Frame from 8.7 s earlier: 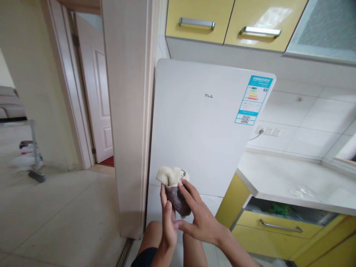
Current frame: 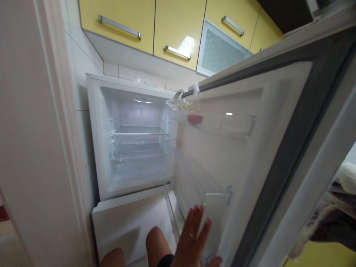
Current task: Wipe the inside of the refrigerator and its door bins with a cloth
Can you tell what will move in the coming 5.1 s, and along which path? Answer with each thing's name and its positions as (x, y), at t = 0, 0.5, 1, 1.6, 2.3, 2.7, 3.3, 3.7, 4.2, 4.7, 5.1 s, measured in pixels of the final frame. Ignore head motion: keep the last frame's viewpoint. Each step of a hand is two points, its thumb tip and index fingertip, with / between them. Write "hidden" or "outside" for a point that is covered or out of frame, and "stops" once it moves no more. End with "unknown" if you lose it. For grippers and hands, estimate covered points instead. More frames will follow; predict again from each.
cream and brown patterned cloth: hidden hidden (289, 219) (231, 197) (197, 167) (190, 166) (218, 178) (238, 186) (229, 210) (194, 193) (203, 199)
white upper refrigerator door: (234, 159) (244, 156) (239, 149) (229, 140) (219, 142) stops
left hand: (215, 257)/(208, 225) (200, 221)/(203, 203) (189, 196)/(194, 198) (186, 203)/(196, 188) (192, 198)/(194, 185) (194, 200)/(193, 181) (194, 196)/(196, 196) (196, 196)/(197, 196) (193, 198)/(198, 194) (188, 205)/(195, 193) (187, 207)/(194, 193)

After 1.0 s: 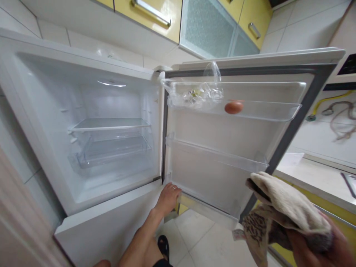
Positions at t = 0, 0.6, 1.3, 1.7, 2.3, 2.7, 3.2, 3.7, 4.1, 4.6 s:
cream and brown patterned cloth: (281, 214) (220, 191) (184, 162) (176, 161) (206, 172) (227, 178) (218, 201) (182, 189) (191, 195) (223, 211)
white upper refrigerator door: (231, 141) (219, 131) (208, 134) stops
left hand: (176, 194)/(182, 195) (174, 201)/(184, 184) (179, 197)/(182, 181) (181, 198)/(180, 177) (182, 193)/(184, 192) (184, 192)/(185, 192) (181, 195)/(186, 190) (176, 203)/(183, 189) stops
right hand: (286, 223)/(306, 208) (223, 187)/(225, 176) (188, 162)/(188, 152) (182, 163)/(177, 155) (215, 169)/(209, 162) (235, 177)/(232, 167) (214, 197)/(206, 190) (176, 186)/(171, 178) (185, 194)/(179, 191) (221, 210)/(213, 208)

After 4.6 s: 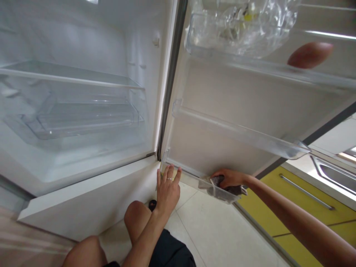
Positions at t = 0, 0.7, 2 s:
cream and brown patterned cloth: (224, 188) (176, 162) (226, 186)
right hand: (223, 188)/(212, 186) (174, 156)/(172, 150) (226, 186)/(214, 186)

